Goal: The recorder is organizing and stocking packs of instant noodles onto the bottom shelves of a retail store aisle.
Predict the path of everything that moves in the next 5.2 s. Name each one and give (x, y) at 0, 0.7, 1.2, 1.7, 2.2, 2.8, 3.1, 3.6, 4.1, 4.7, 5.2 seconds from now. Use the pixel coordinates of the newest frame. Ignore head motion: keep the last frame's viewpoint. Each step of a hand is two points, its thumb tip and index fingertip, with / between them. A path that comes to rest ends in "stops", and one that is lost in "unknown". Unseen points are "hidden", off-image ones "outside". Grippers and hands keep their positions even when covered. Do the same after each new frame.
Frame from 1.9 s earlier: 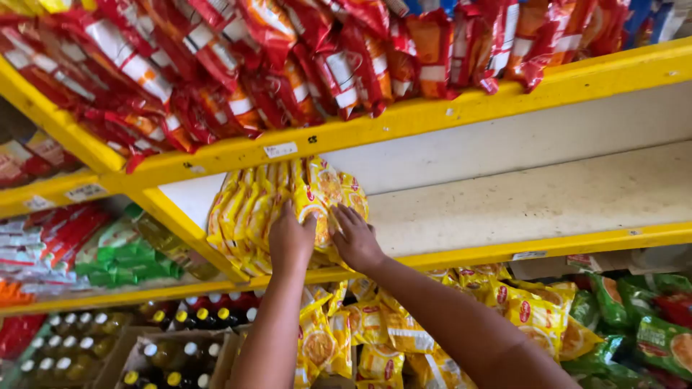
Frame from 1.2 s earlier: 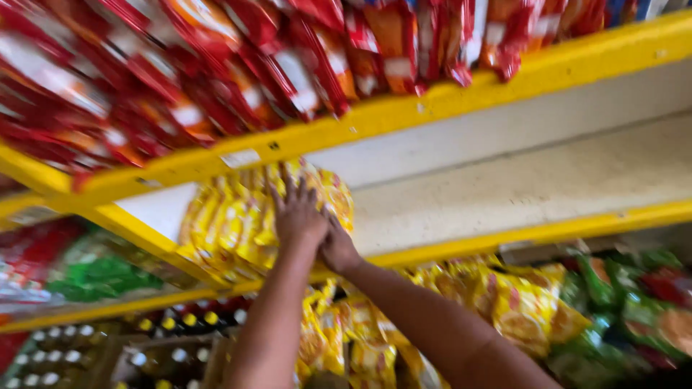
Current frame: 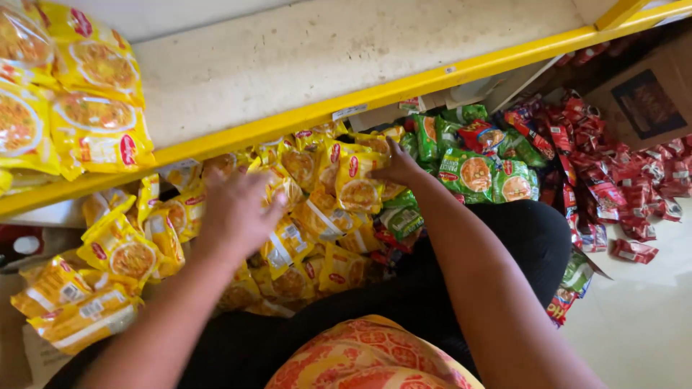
yellow noodle pack: (359, 180) (300, 228) (307, 252) stops
yellow noodle pack: hidden (381, 176) (381, 176) (374, 179) (381, 198) stops
green noodle pack: (402, 219) (402, 219) (402, 219) (374, 232) (348, 230) (259, 224) (248, 218) (229, 237) (261, 245) (253, 213) (240, 208)
green noodle pack: hidden hidden hidden hidden (333, 182) (298, 220) (297, 231) (332, 181) (325, 194) (349, 172) (306, 213)
left hand: (281, 200)/(269, 177) (281, 245)/(252, 239) (269, 234)/(239, 228) (271, 235)/(240, 228) (371, 264)/(325, 206) (260, 224)/(280, 192) (258, 218)/(268, 189) (193, 223)/(261, 183) (251, 202)/(282, 187) (249, 201)/(239, 180) (260, 218)/(249, 200)
right hand: (369, 178)/(390, 134) (311, 213)/(306, 193) (392, 189)/(410, 169) (371, 213)/(392, 204) (340, 204)/(340, 201) (309, 229)/(316, 187) (308, 257)/(299, 197) (354, 171)/(337, 170) (343, 175)/(321, 178) (370, 160)/(344, 157) (331, 199)/(313, 188)

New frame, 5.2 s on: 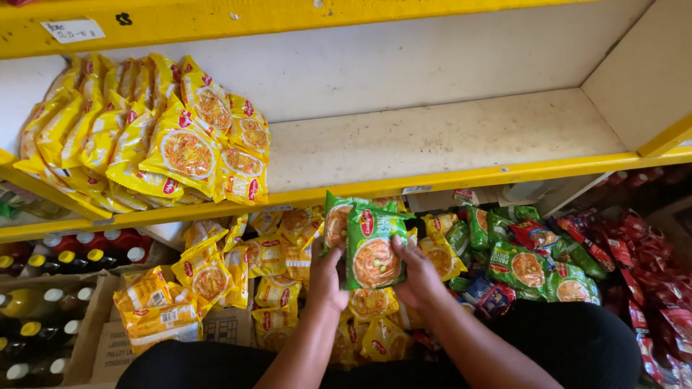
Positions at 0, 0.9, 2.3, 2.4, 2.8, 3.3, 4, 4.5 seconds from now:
green noodle pack: (339, 224) (343, 237) (240, 113) (240, 114) (222, 117) stops
green noodle pack: (375, 249) (381, 225) (343, 148) (343, 147) (344, 137) (266, 126) (255, 132) (250, 124)
left hand: (340, 244)/(333, 232) (320, 225)/(334, 215) (267, 145)/(265, 128) (273, 141)/(271, 135) (335, 142)/(329, 109) (268, 107)/(262, 107) (275, 168)/(278, 144) (272, 157)/(276, 135)
right hand: (398, 239)/(383, 231) (407, 219)/(386, 213) (365, 145)/(355, 137) (363, 143)/(354, 135) (363, 140)/(360, 136) (338, 158)/(341, 150) (400, 268)/(400, 271) (445, 272)/(435, 251)

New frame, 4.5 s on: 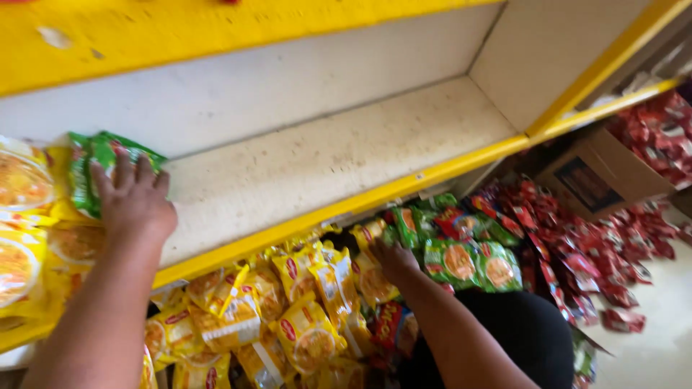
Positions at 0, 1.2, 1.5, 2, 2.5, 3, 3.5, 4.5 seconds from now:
green noodle pack: (121, 171) (84, 165) stops
green noodle pack: hidden (214, 174) (224, 163) (142, 163) (132, 159) (136, 159) (109, 140) (105, 146)
green noodle pack: (405, 227) (405, 227) (405, 227) (405, 227) (405, 227) (399, 213) (325, 237) (137, 137)
left hand: (164, 201)/(163, 173) (209, 157)/(193, 137) (215, 162)/(188, 135) (144, 157)/(121, 121) (185, 183)/(174, 156) (171, 178)/(177, 156) (164, 166)/(156, 158) (181, 150)/(166, 135)
right hand: (384, 261)/(371, 243) (256, 204)/(239, 172) (239, 178)/(239, 158) (303, 173)/(296, 166) (451, 197)/(459, 191) (385, 238)/(402, 215) (356, 238)/(334, 226) (145, 211)/(144, 162)

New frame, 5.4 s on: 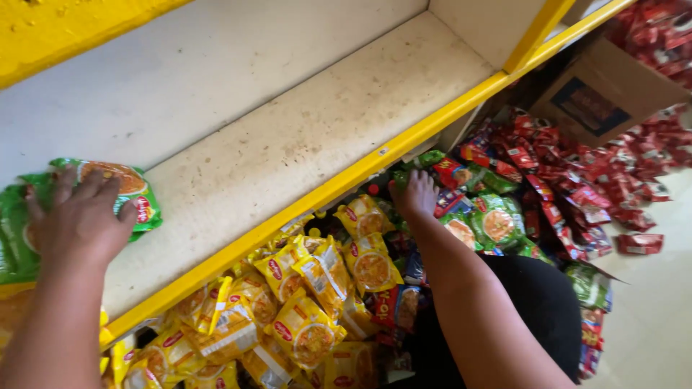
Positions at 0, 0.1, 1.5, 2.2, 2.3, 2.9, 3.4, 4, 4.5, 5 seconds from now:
green noodle pack: (114, 197) (115, 197) (87, 209) stops
green noodle pack: (402, 182) (401, 178) (342, 248) (133, 301) (93, 319) (61, 310) (38, 322) (28, 296) (34, 317) (34, 317)
left hand: (133, 205)/(112, 176) (134, 205)/(113, 176) (351, 264)/(319, 213) (140, 263)/(81, 245) (96, 285)/(29, 273) (67, 311)/(17, 291) (106, 292)/(79, 250) (85, 278)/(74, 235) (353, 282)/(355, 268) (347, 283)/(325, 249)
right hand: (398, 181)/(416, 173) (390, 195)/(410, 172) (364, 233)/(364, 221) (182, 342)/(155, 283) (142, 355)/(113, 303) (110, 339)/(89, 295) (105, 361)/(92, 322) (176, 339)/(154, 307) (373, 239)/(378, 226) (358, 246)/(354, 243)

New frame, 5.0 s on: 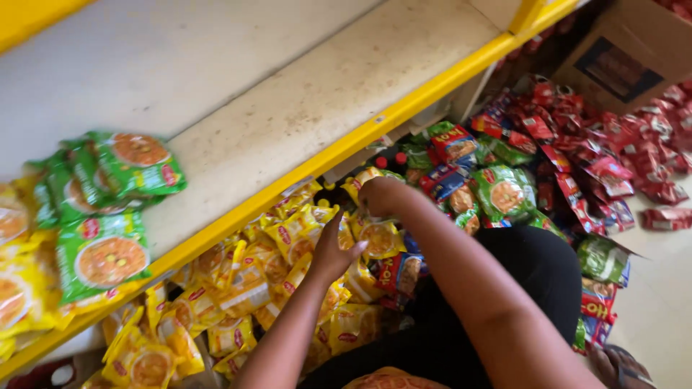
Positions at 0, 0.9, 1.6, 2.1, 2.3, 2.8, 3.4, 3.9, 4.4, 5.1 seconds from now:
green noodle pack: hidden (213, 263) (158, 307) (154, 304) (173, 295) (129, 254) (136, 237) (138, 233) (142, 229) (120, 268)
left hand: (363, 244)/(342, 213) (217, 267)/(212, 247) (151, 299)/(153, 265) (148, 300)/(145, 269) (128, 328)/(139, 279) (163, 248)/(133, 233) (142, 235)/(99, 210) (145, 235)/(113, 205) (173, 236)/(158, 209) (374, 240)/(372, 219)
right hand: (375, 210)/(371, 208) (266, 220)/(272, 217) (226, 301)/(222, 274) (240, 276)/(251, 281) (244, 240)/(256, 247) (182, 257)/(165, 218) (182, 256)/(173, 232) (175, 254)/(170, 219) (208, 277)/(193, 238) (396, 193)/(399, 181)

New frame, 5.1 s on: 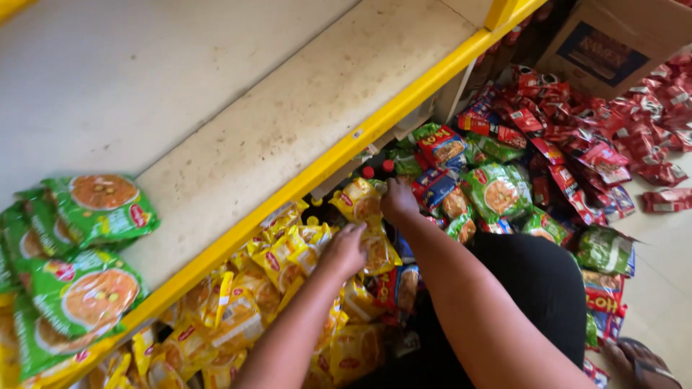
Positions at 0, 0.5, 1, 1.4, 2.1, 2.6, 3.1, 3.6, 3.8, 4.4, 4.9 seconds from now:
yellow noodle pack: (377, 252) (376, 254) (354, 324) (354, 324) (354, 324) (354, 324) hidden hidden hidden hidden hidden
green noodle pack: (84, 292) (84, 292) (84, 292) (84, 292) (84, 292) (84, 292) (84, 292) (84, 292) (100, 283) (94, 269) hidden
green noodle pack: hidden (366, 199) (364, 237) (283, 329) (240, 325) (255, 323) (240, 321) (186, 286) (162, 266) (146, 256) (144, 267)
left hand: (364, 246)/(362, 224) (361, 256)/(357, 240) (299, 263)/(307, 259) (247, 299)/(293, 290) (219, 351)/(203, 308) (225, 348)/(211, 314) (173, 325)/(180, 328) (106, 301)/(111, 293) (104, 281)/(57, 278) (121, 278)/(71, 250) (127, 265)/(84, 237)
right hand: (386, 195)/(389, 183) (371, 216)/(372, 198) (360, 243)/(350, 220) (312, 323)/(283, 316) (265, 283)/(275, 275) (246, 262)/(253, 268) (269, 273)/(267, 258) (206, 309)/(191, 266) (180, 288)/(175, 247) (181, 266)/(149, 242) (173, 311)/(159, 252)

